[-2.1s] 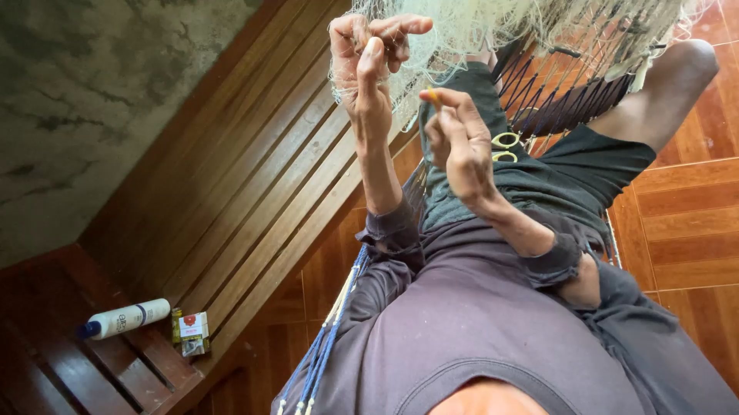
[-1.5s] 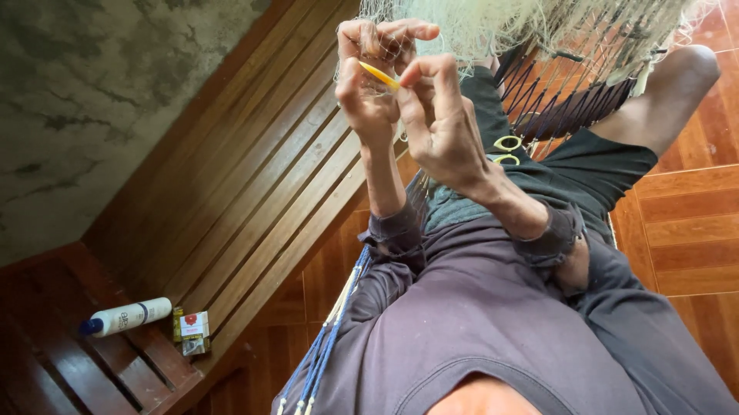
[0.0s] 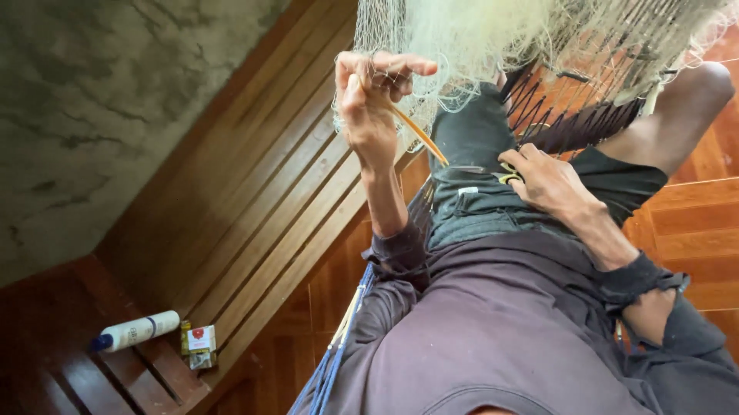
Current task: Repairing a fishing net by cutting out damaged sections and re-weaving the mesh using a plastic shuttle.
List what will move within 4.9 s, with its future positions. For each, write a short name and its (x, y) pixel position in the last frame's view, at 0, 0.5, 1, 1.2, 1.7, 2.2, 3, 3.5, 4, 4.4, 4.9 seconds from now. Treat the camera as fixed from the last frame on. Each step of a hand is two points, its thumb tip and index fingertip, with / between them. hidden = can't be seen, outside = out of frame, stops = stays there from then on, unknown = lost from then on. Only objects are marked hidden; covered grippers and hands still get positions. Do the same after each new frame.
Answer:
yellow-handled scissors: (491, 173) (513, 152) (466, 114) (445, 110) (435, 100) (453, 93) (452, 93) (483, 114) (510, 156) (495, 164) (487, 165)
pale nylon fishing net: (485, 40) (478, 59) (482, 62) (481, 56) (483, 49) (493, 45) (491, 50) (484, 59) (474, 75) (474, 76) (466, 68)
left hand: (362, 73)/(378, 82) (358, 75)/(366, 85) (357, 88)/(382, 92) (359, 93)/(390, 96) (365, 85)/(393, 78) (364, 87)/(388, 79) (363, 85)/(385, 82) (355, 83)/(365, 94) (362, 74)/(374, 85) (367, 80)/(369, 88) (362, 77)/(380, 82)
right hand: (511, 183)/(502, 159) (522, 170)/(527, 143) (486, 127)/(516, 90) (471, 119)/(497, 84) (460, 111)/(483, 77) (465, 103)/(482, 73) (464, 101)/(477, 75) (485, 132)/(507, 104) (515, 169)/(525, 149) (496, 177)/(502, 162) (482, 165)/(477, 149)

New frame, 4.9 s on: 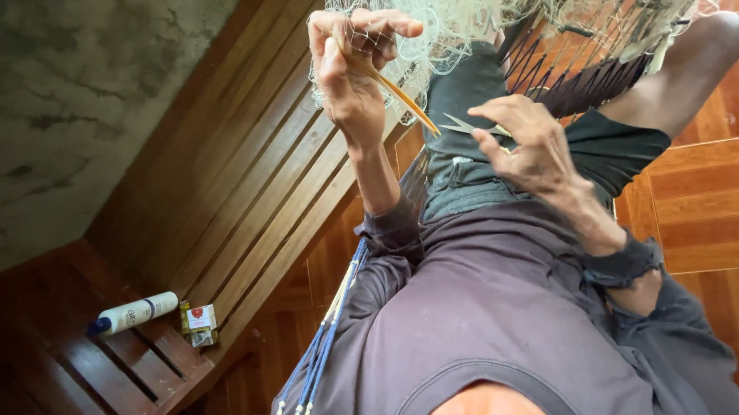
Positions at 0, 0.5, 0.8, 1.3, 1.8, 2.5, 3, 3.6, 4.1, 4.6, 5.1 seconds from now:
yellow plastic netting shuttle: (395, 90) (366, 75) (443, 84) (445, 96) (409, 102) (510, 87) (533, 76) (539, 60) (546, 43) (506, 34) (431, 64)
yellow-handled scissors: (482, 131) (454, 134) stops
pale nylon fishing net: (456, 21) (476, 1) (454, 6) (433, 5) (443, 11) (442, 37) (449, 35) (440, 31) (425, 43) (397, 57) (370, 66)
left hand: (341, 37)/(361, 41) (324, 41)/(336, 45) (252, 54)/(268, 27) (210, 91)/(197, 41) (214, 93)/(191, 43) (219, 83)/(200, 43) (221, 79)/(203, 45) (330, 53)/(340, 50) (306, 53)/(310, 43) (299, 64)/(352, 90) (318, 58)/(370, 82)
right hand: (477, 132)/(471, 115) (393, 108)/(375, 100) (416, 110)/(431, 123) (410, 93)/(388, 103) (389, 86)/(341, 111) (478, 75)/(464, 86) (499, 66)/(484, 75) (501, 53)/(485, 62) (508, 38)/(493, 45) (474, 31)/(459, 28) (389, 72)/(389, 60)

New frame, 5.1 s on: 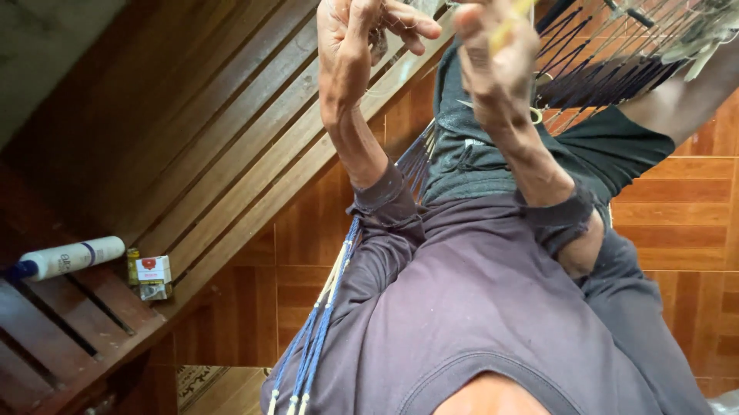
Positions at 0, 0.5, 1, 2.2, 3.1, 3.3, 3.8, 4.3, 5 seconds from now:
yellow plastic netting shuttle: (508, 25) (544, 24) (539, 29) (539, 41) (531, 42) (531, 42) (527, 46) (528, 40) (534, 37)
pale nylon fishing net: (433, 12) (455, 19) (455, 19) (445, 23) (442, 15) (443, 13) (445, 4) (445, 1) outside
left hand: outside/(423, 33) outside outside outside/(390, 30) outside outside outside stops
right hand: (465, 25)/(448, 9) (495, 7)/outside (499, 6)/outside (471, 21)/(474, 27) (466, 19)/(469, 22) (468, 19)/(471, 20) (467, 24)/(467, 20) (469, 19)/(468, 16) (477, 16)/(476, 13)

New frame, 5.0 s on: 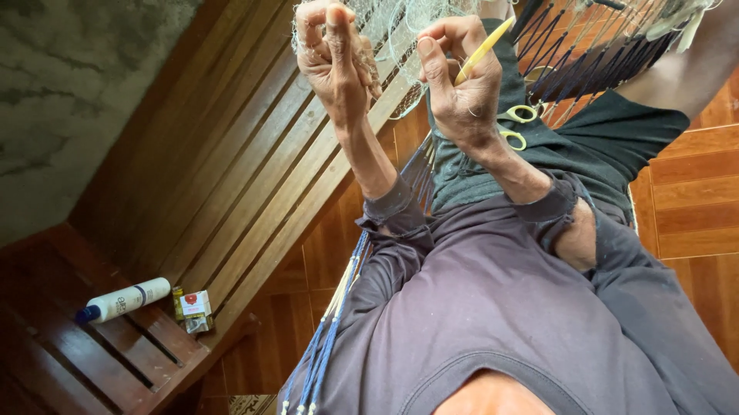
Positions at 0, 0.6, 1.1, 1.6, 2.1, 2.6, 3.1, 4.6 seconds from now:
yellow plastic netting shuttle: (482, 51) (480, 47) (483, 38) (475, 34) (464, 23) (426, 44) stops
left hand: (335, 24)/(349, 24) (340, 20)/(346, 4) (351, 26)/(374, 36) (342, 16)/(373, 33) (334, 23)/(379, 49) (332, 22)/(370, 47) (333, 17)/(362, 32) (340, 17)/(371, 43)
right hand: (424, 42)/(426, 39) (421, 38)/(423, 39) (423, 31)/(426, 34) (424, 26)/(423, 35) (461, 34)/outside (444, 50)/(431, 41) (444, 48)/(439, 41) (445, 51)/(437, 43)

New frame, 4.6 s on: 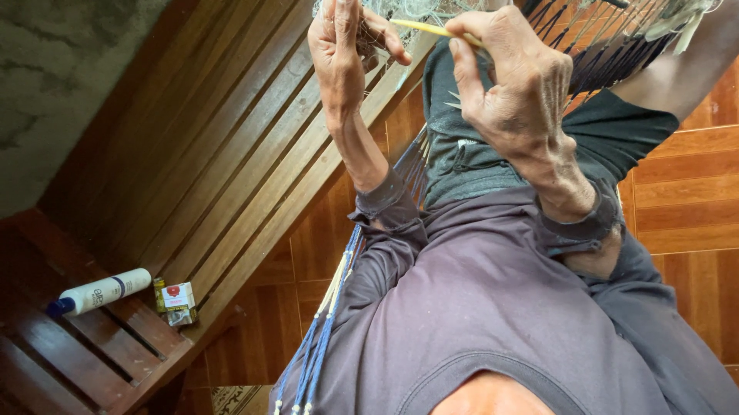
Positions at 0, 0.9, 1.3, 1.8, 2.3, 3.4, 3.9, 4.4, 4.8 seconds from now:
yellow plastic netting shuttle: (443, 31) (437, 36) (440, 32) (437, 33) (443, 27) (490, 17) (567, 26) (596, 22) (622, 18)
pale nylon fishing net: (416, 12) (414, 15) (413, 15) (414, 14) (414, 14) (451, 18) (473, 11) (483, 9) (474, 0)
left hand: outside/(379, 25) outside/(385, 34) outside/(396, 45) outside/(397, 42) outside/(399, 44) (415, 2)/(451, 33) (495, 7)/(507, 43) (532, 21)/(521, 53) (520, 23)/(499, 47)
right hand: (459, 37)/(452, 28) (456, 43)/(447, 34) (459, 43)/(449, 30) (460, 38)/(445, 29) (465, 36)/(452, 25) (546, 12)/(516, 8) (620, 21)/(594, 18) unknown

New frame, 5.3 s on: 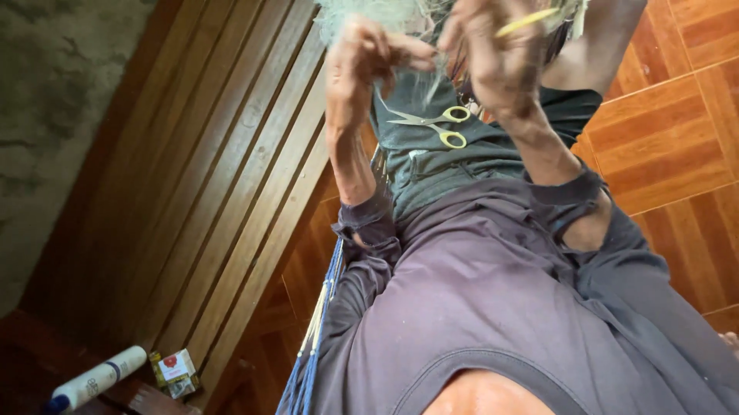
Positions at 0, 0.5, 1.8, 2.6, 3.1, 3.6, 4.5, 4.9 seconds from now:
yellow plastic netting shuttle: (525, 22) (514, 39) (430, 79) (488, 52) (449, 81) (453, 80) hidden hidden
pale nylon fishing net: (398, 21) (391, 38) (374, 24) (377, 24) (365, 33) (369, 22) (333, 24) (359, 23)
left hand: (356, 34)/(382, 56) (223, 77)/(192, 33) (178, 72)/(94, 77) (102, 107)/(116, 98) (73, 139)/(14, 100) (85, 136)/(12, 119) (74, 154)/(2, 139) (74, 136)/outside
right hand: (464, 6)/(450, 27) (469, 19)/(467, 27) (388, 57)/(393, 58) (446, 21)/(447, 28) (399, 74)/(388, 61) (395, 107)/(393, 120) outside (132, 124)/(153, 79)

